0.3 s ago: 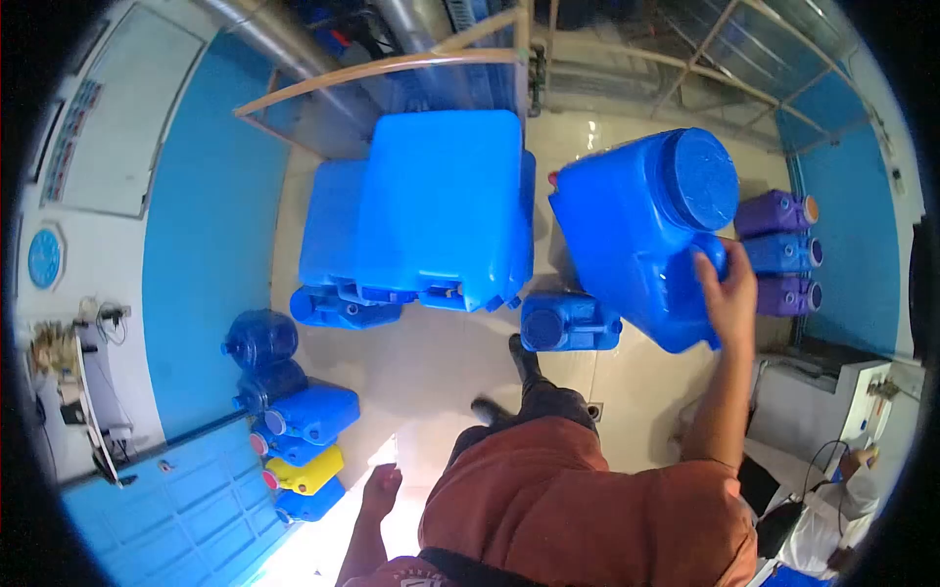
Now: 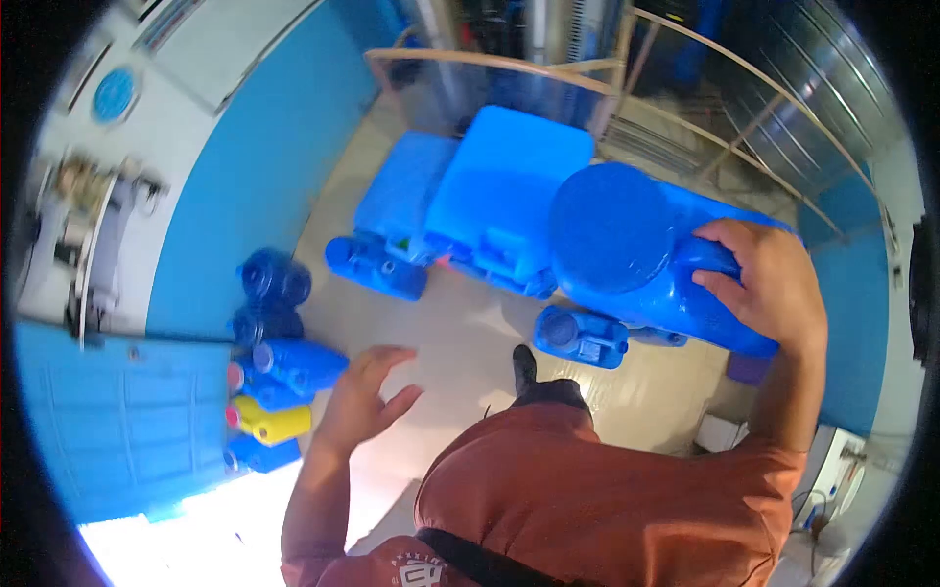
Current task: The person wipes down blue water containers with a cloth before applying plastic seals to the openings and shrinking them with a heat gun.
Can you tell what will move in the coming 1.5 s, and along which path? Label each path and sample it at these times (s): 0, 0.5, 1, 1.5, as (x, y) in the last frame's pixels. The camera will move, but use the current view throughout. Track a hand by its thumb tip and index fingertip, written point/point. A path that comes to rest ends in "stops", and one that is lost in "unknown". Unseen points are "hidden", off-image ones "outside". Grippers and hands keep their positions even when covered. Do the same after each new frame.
blue water container: (668, 267) (321, 558) outside outside
round blue screw cap: (611, 227) (284, 570) outside outside
left hand: (417, 395)/(411, 361) outside/(248, 548) outside outside
right hand: (708, 278)/(712, 238) (329, 558)/(309, 544) outside (281, 586)/(272, 584)

